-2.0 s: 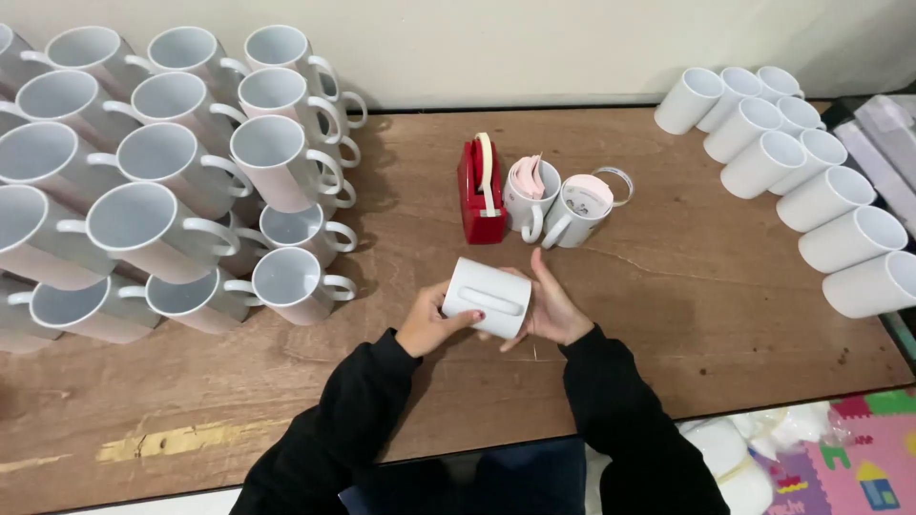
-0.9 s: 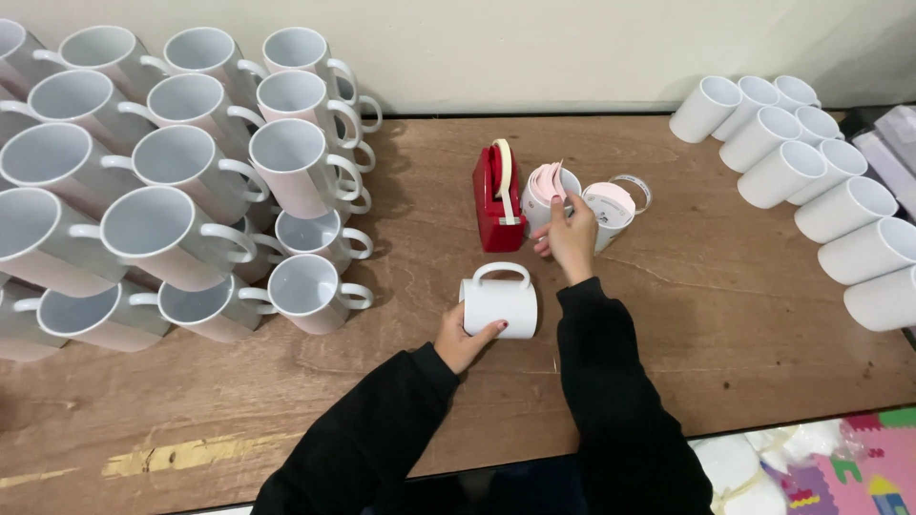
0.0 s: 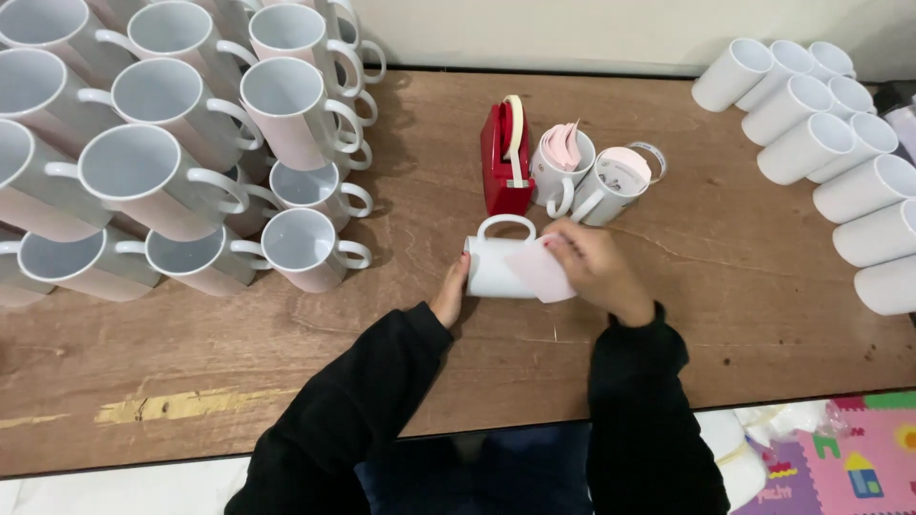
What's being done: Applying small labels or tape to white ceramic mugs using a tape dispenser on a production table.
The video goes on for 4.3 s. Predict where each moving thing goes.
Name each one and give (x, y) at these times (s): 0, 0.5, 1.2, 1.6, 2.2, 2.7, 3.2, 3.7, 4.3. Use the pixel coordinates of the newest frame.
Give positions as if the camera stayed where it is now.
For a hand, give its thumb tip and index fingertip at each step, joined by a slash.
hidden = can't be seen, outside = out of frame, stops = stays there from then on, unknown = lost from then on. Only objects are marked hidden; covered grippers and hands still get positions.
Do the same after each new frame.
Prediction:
pale pink transfer paper: (540, 269) (498, 272) (506, 268) stops
left hand: (486, 234)/(493, 245) (483, 283)/(493, 260) (507, 288)/(499, 244) (505, 297)/(500, 246) stops
right hand: (550, 240)/(543, 243) (498, 263)/(505, 259) (515, 290)/(523, 247) (518, 294)/(525, 250) (545, 259)/(538, 240) (543, 260)/(537, 236) (545, 263)/(538, 238) (539, 290)/(537, 236) (537, 293)/(536, 238)

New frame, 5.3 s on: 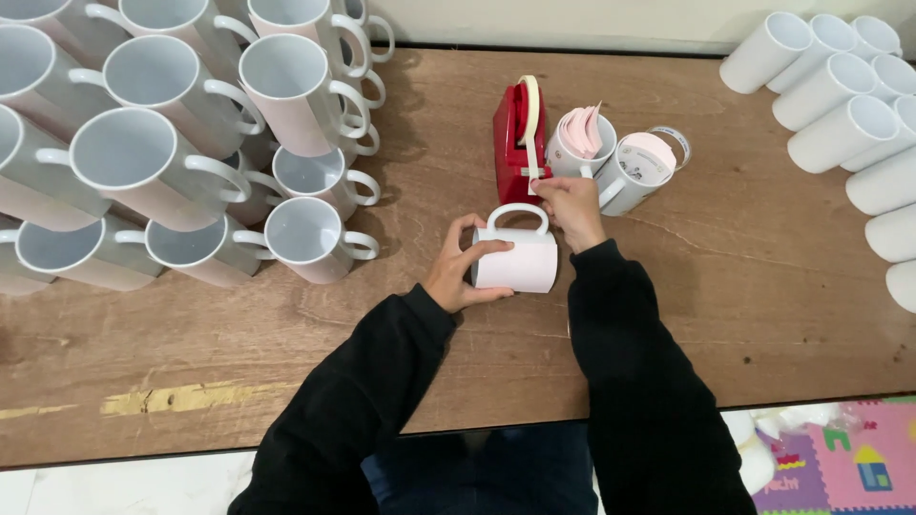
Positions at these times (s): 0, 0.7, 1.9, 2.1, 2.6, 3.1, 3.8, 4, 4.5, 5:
white ceramic mug: (515, 259) (516, 259) (511, 255) (511, 254) (517, 241) (516, 235) (515, 236) (515, 238) (496, 231) (495, 231)
pale pink transfer paper: (515, 266) (518, 266) (506, 268) (503, 264) (517, 245) (517, 237) (518, 239) (518, 242) (498, 235) (498, 234)
small piece of tape: (534, 185) (579, 215) (512, 247) (514, 240) (518, 220) hidden hidden hidden hidden hidden
small piece of tape: hidden hidden hidden hidden hidden hidden hidden hidden (532, 154) (530, 187)
left hand: (512, 295)/(507, 246) (513, 294)/(508, 245) (511, 291)/(505, 243) (512, 290)/(506, 240) (518, 276)/(507, 217) (512, 261)/(502, 265) (513, 264)/(502, 267) (511, 267)/(499, 269) (496, 259)/(483, 264) (493, 259)/(479, 266)
right hand: (535, 185)/(533, 185) (580, 210)/(582, 208) (519, 246)/(520, 245) (521, 243)/(515, 230) (532, 268)/(537, 224) (533, 264)/(537, 213) (540, 263)/(548, 206) (571, 251)/(570, 199) (536, 164)/(535, 160) (531, 183)/(529, 187)

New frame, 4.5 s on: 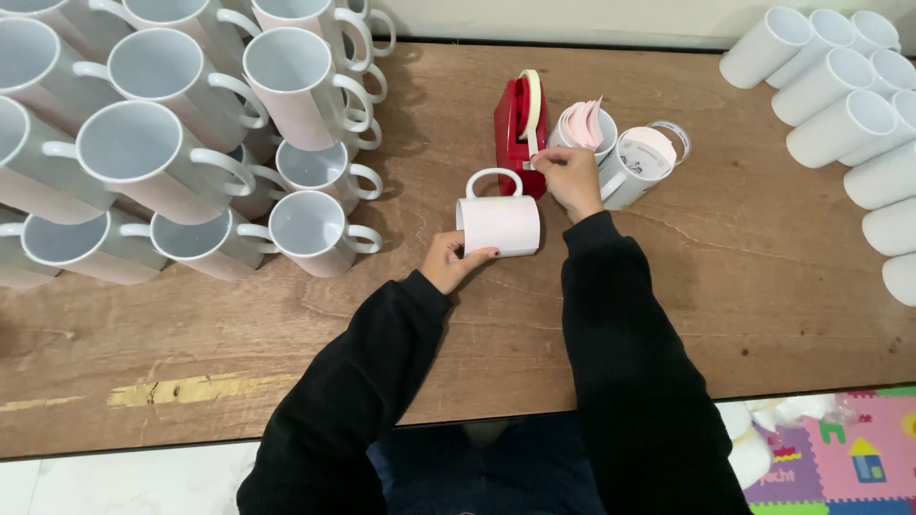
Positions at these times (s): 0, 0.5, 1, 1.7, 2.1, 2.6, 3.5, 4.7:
white ceramic mug: (498, 225) (498, 225) (496, 223) (494, 223) (496, 225) (498, 230) (497, 251) (517, 259)
pale pink transfer paper: (501, 229) (500, 227) (499, 225) (495, 224) (493, 228) (497, 234) (497, 269) hidden
small piece of tape: (534, 149) (532, 181) (536, 228) (496, 252) (496, 258) hidden hidden hidden
left hand: (498, 252)/(485, 258) (496, 252)/(482, 259) (492, 250)/(480, 256) (491, 250)/(479, 256) (494, 253)/(483, 256) (494, 260)/(486, 258) (461, 241)/(468, 238) (503, 260)/(509, 248)
right hand: (538, 159)/(537, 155) (533, 178)/(531, 181) (537, 230)/(538, 223) (496, 235)/(517, 219) (493, 244)/(512, 201) (492, 264)/(524, 197) (523, 285)/(528, 229) (626, 198)/(645, 177)

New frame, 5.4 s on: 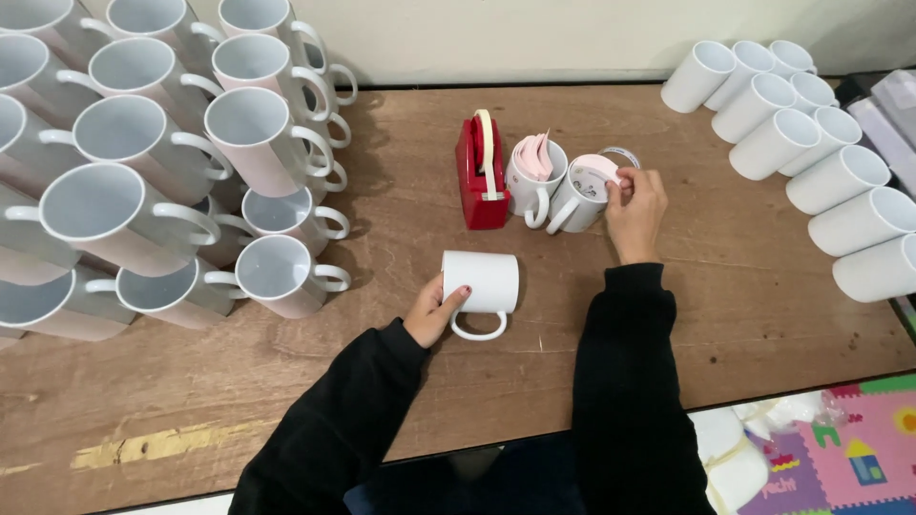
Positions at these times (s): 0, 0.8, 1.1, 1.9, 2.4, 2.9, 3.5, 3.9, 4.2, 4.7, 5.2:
pale pink transfer paper: (603, 176) (572, 212) (464, 273) (477, 272) (478, 272) (477, 272) (473, 275) stops
small piece of tape: hidden hidden hidden hidden hidden hidden (488, 184) (485, 188) (488, 209) (521, 216) (539, 263)
left hand: (467, 284)/(472, 275) (454, 279)/(467, 268) (461, 278)/(474, 282) (480, 280)/(468, 252) (481, 284)/(470, 251) (480, 282)/(469, 248) (480, 289)/(467, 253) (479, 288)/(466, 253) (479, 288)/(467, 252) (481, 292)/(468, 255) (483, 295)/(471, 258)
right hand: (610, 184)/(620, 179) (596, 217)/(594, 219) (459, 300)/(456, 289) (483, 290)/(483, 249) (509, 285)/(491, 244) (510, 274)/(491, 246) (489, 191)/(490, 189) (485, 191)/(488, 191) (485, 206)/(488, 211) (520, 225)/(522, 220) (525, 288)/(544, 260)

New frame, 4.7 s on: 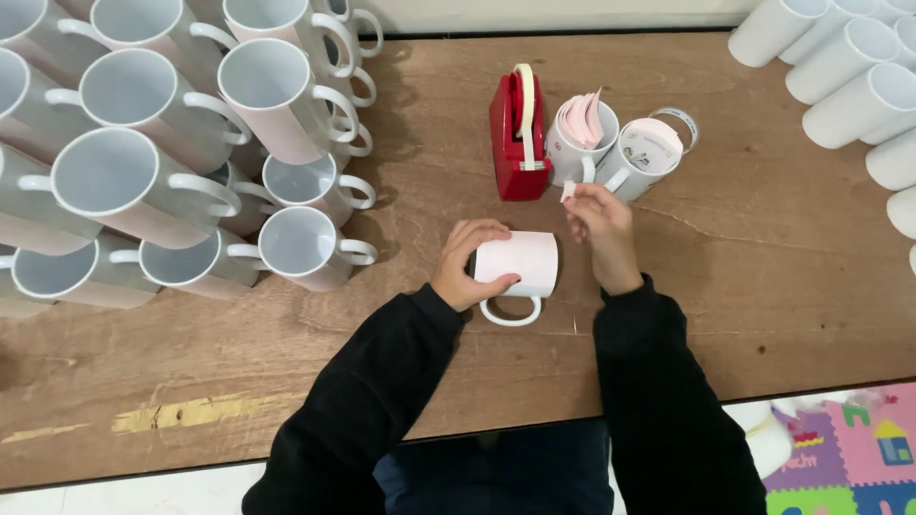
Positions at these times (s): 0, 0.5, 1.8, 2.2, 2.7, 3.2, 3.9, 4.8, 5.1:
small piece of tape: (568, 190) (586, 245) (521, 229) (516, 227) hidden hidden hidden hidden hidden
small piece of tape: hidden hidden hidden hidden hidden hidden (528, 156) (537, 182) (571, 205)
left hand: (521, 275)/(509, 234) (523, 280)/(512, 239) (520, 278)/(511, 235) (519, 278)/(509, 236) (518, 276)/(509, 233) (519, 253)/(506, 221) stops
right hand: (566, 201)/(568, 195) (569, 271)/(593, 242) (518, 234)/(529, 208) (538, 237)/(527, 222) (506, 271)/(523, 228) (544, 256)/(545, 221) (535, 159)/(532, 157) (537, 184)/(540, 185) (577, 203)/(576, 200)

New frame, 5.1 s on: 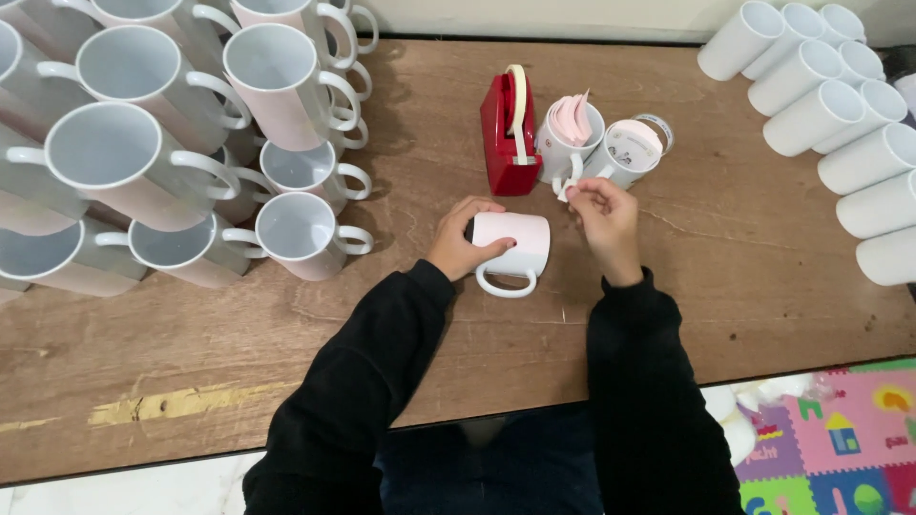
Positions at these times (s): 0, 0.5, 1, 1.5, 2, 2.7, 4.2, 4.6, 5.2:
white ceramic mug: (511, 246) (511, 245) (508, 246) (510, 245) (512, 241) (513, 249) (425, 208) (274, 164) (264, 160)
pale pink transfer paper: hidden hidden hidden hidden hidden hidden (418, 249) (280, 201) (271, 191)
small piece of tape: (564, 193) (518, 251) (521, 249) (521, 253) hidden hidden hidden hidden hidden
left hand: (511, 242)/(501, 211) (514, 243)/(503, 210) (513, 243)/(502, 212) (513, 243)/(502, 212) (516, 240)/(505, 210) (517, 265)/(506, 218) (371, 220)/(322, 166) (298, 228)/(295, 234) (293, 213)/(294, 217)
right hand: (570, 191)/(569, 189) (523, 249)/(520, 253) (525, 242)/(527, 254) (535, 231)/(554, 241) (515, 249)/(537, 214) (521, 265)/(523, 190) (487, 212)/(478, 226) (341, 162)/(346, 186) (328, 151)/(334, 157)

